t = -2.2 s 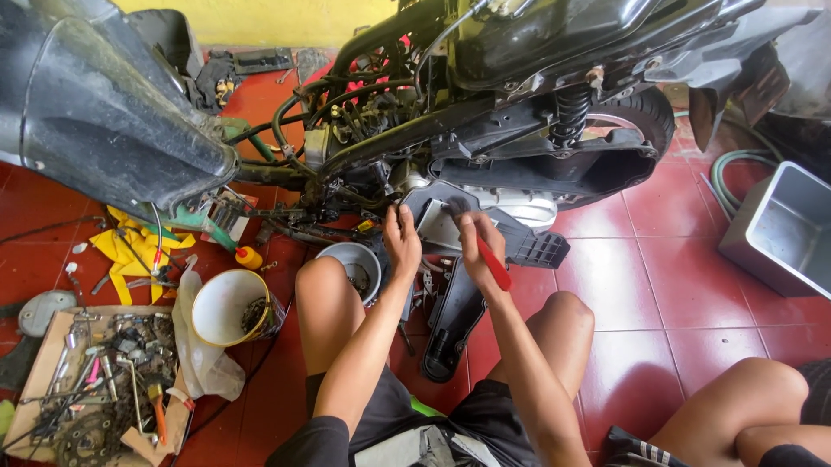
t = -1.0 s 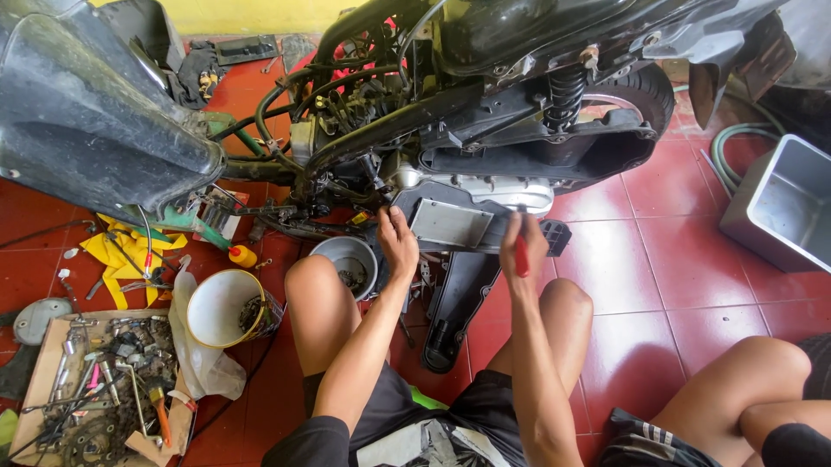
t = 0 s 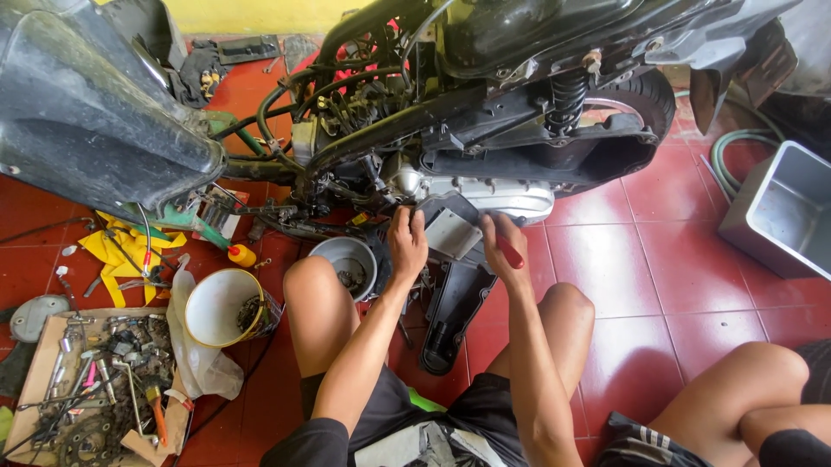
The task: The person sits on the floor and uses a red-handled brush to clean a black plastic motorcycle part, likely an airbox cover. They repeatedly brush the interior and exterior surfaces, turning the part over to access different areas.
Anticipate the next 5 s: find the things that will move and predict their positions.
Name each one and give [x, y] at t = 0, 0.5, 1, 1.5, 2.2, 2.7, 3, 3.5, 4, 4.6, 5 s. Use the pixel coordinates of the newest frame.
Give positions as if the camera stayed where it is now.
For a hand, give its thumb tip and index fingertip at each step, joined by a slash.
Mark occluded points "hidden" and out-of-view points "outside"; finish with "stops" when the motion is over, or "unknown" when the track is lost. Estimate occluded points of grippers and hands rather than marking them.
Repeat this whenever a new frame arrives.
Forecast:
red-handled brush: [506, 246] [505, 247] [511, 241] [503, 225] [535, 256] [535, 245] [533, 238] [587, 224] [560, 252] [518, 230] [532, 230]
black plastic airbox panel with pale rectangular filter: [460, 237] [457, 246] [461, 252] [458, 265] [461, 300] [458, 296] [454, 295] [454, 286] [447, 281] [447, 269] [445, 257]
left hand: [417, 211]/[419, 215] [441, 217]/[436, 223] [435, 213]/[430, 218] [445, 210]/[440, 219] [462, 234]/[451, 245] [470, 238]/[457, 251] [472, 241]/[457, 254] [454, 203]/[443, 214] [455, 199]/[444, 210] [446, 190]/[442, 205] [438, 185]/[428, 196]
right hand: [484, 217]/[481, 225] [488, 213]/[478, 220] [497, 212]/[500, 203] [473, 218]/[469, 222] [498, 240]/[497, 251] [494, 239]/[503, 251] [493, 235]/[502, 252] [553, 205]/[546, 206] [533, 236]/[508, 216] [489, 218]/[492, 204] [496, 211]/[499, 206]

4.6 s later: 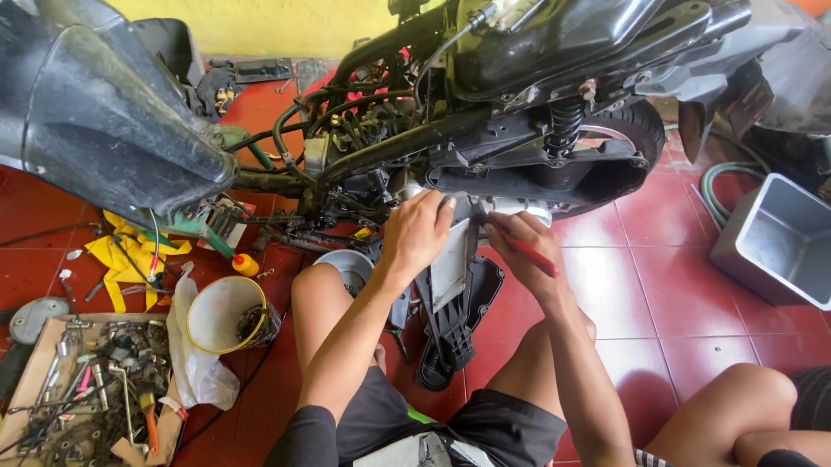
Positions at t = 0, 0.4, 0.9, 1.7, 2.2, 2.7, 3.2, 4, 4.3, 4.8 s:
red-handled brush: [517, 244] [530, 244] [538, 232] [545, 230] [550, 220] [592, 221] [589, 224] [593, 218] [597, 219] [574, 229]
black plastic airbox panel with pale rectangular filter: [449, 278] [448, 266] [455, 258] [465, 257] [470, 240] [488, 244] [491, 248] [497, 239] stops
left hand: [450, 204]/[446, 218] [443, 199]/[433, 209] [448, 189]/[441, 201] [449, 182]/[440, 195] [464, 168]/[457, 182] [486, 166]/[480, 181] [490, 172]/[484, 185] [497, 166]/[492, 179] [503, 164]/[496, 177] [497, 158]/[490, 172]
right hand: [490, 232]/[492, 218] [496, 225]/[499, 220] [506, 211]/[501, 200] [511, 203]/[510, 189] [518, 197]/[518, 187] [560, 195]/[556, 183] [550, 199]/[549, 191] [554, 194]/[551, 186] [559, 195]/[560, 181] [545, 216]/[544, 215]

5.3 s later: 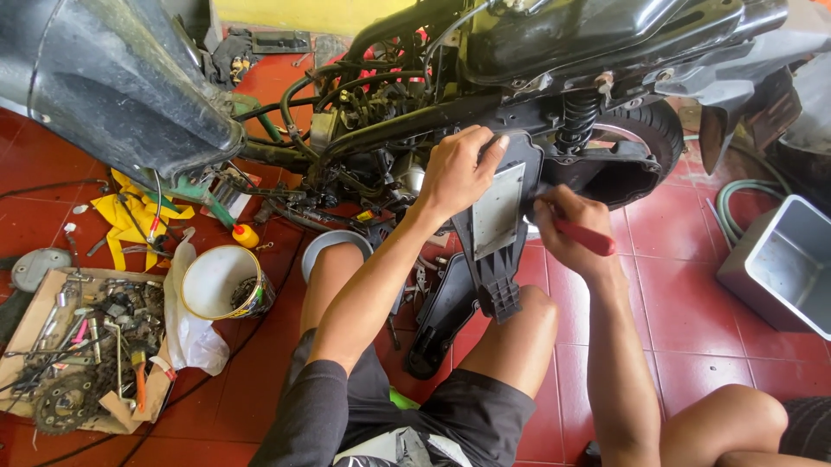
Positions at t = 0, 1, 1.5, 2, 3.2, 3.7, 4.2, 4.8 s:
red-handled brush: [569, 227] [587, 219] [597, 221] [573, 234] [591, 232] [601, 226] [544, 227] [564, 228]
black plastic airbox panel with pale rectangular filter: [496, 223] [496, 218] [497, 217] [503, 217] [499, 214] [499, 215] [497, 210] [495, 192]
left hand: [503, 140]/[495, 156] [506, 138]/[495, 154] [506, 138]/[497, 155] [512, 136]/[503, 151] [506, 134]/[498, 148] [506, 136]/[499, 150] [494, 128]/[489, 141] [464, 123]/[461, 136]
right hand: [553, 202]/[546, 202] [556, 193]/[550, 196] [561, 193]/[556, 196] [540, 204]/[542, 198] [555, 202]/[549, 197] [554, 198]/[544, 197] [516, 188]/[516, 185] [533, 196]/[528, 185]

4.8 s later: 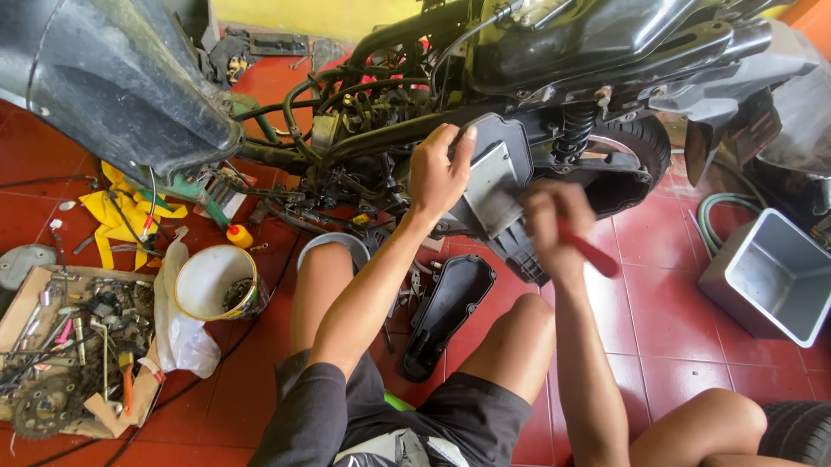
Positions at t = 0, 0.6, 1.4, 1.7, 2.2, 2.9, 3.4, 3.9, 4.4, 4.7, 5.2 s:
red-handled brush: [565, 235] [551, 246] [512, 280] [504, 282] [512, 250] [566, 227] [553, 222] [559, 230] [526, 204] [522, 210] [588, 198]
black plastic airbox panel with pale rectangular filter: [499, 200] [469, 204] [478, 222] [472, 223] [450, 205] [457, 206] [486, 196] [495, 192] [494, 184] [491, 184] [470, 198]
left hand: [470, 133]/[466, 146] [388, 192]/[396, 196] [380, 199]/[392, 203] [374, 198]/[384, 202] [367, 179]/[376, 188] [376, 184]/[384, 190] [439, 152]/[440, 162] [450, 140]/[451, 154] [456, 132]/[455, 148] [454, 137]/[453, 151] [418, 145]/[429, 152]
right hand: [536, 204]/[530, 193] [518, 218]/[511, 213] [504, 243]/[493, 239] [496, 247]/[490, 236] [491, 223]/[506, 218] [544, 207]/[539, 203] [530, 214]/[534, 209] [534, 218]/[535, 211] [523, 198]/[523, 180] [522, 201]/[520, 198] [580, 189]/[578, 202]

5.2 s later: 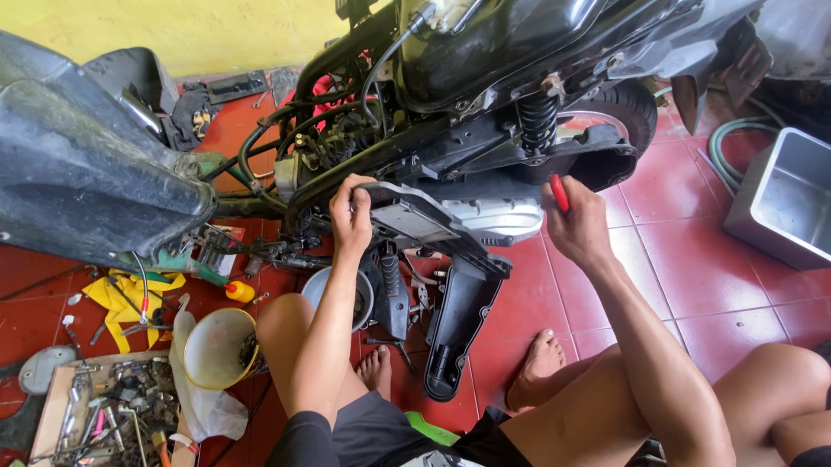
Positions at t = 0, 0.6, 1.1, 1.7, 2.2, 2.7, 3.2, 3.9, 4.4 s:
red-handled brush: [558, 195] [497, 245] [512, 245] [486, 273] [503, 236] [483, 251] [494, 251] [544, 224] [526, 267]
black plastic airbox panel with pale rectangular filter: [428, 228] [421, 260] [425, 258] [419, 255] [433, 258] [450, 268] [453, 280] [458, 281] [445, 255]
left hand: [357, 188]/[375, 189] [340, 184]/[371, 199] [335, 177]/[371, 198] [388, 175]/[399, 205] [401, 172]/[415, 204] [408, 191]/[426, 221] [445, 211]/[440, 239] [460, 235]/[452, 260] [451, 233]/[441, 247]
right hand: [548, 187]/[550, 201] [480, 247]/[461, 232] [496, 241]/[473, 229] [448, 277]/[442, 275] [481, 248]/[481, 252] [460, 278]/[476, 277] [473, 264]/[504, 270] [521, 225]/[505, 249] [502, 263]/[477, 253]

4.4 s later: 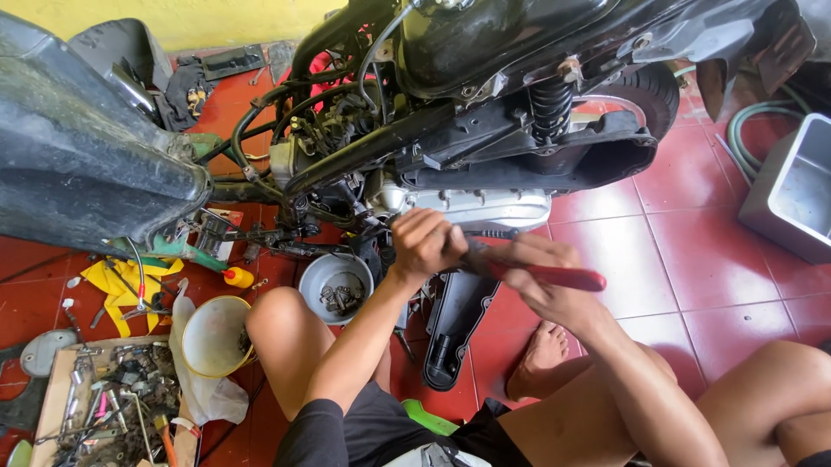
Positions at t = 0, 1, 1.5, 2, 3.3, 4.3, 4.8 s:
red-handled brush: [535, 272] [528, 269] [568, 249] [637, 202] [601, 262] [566, 275] [550, 279]
black plastic airbox panel with pale rectangular filter: [448, 254] [434, 249] [434, 240] [464, 218] [467, 245] [463, 258] [462, 257]
left hand: [455, 233]/[444, 245] [389, 207]/[410, 225] [294, 196]/[314, 202] [296, 206]/[334, 213] [485, 281]/[443, 214] [484, 289]/[446, 226] [482, 287]/[444, 224]
right hand: [509, 267]/[483, 255] [487, 246]/[485, 256] [528, 237]/[536, 216] [644, 165]/[605, 168] [540, 240]/[538, 231] [522, 249]/[517, 244] [500, 254]/[491, 249]

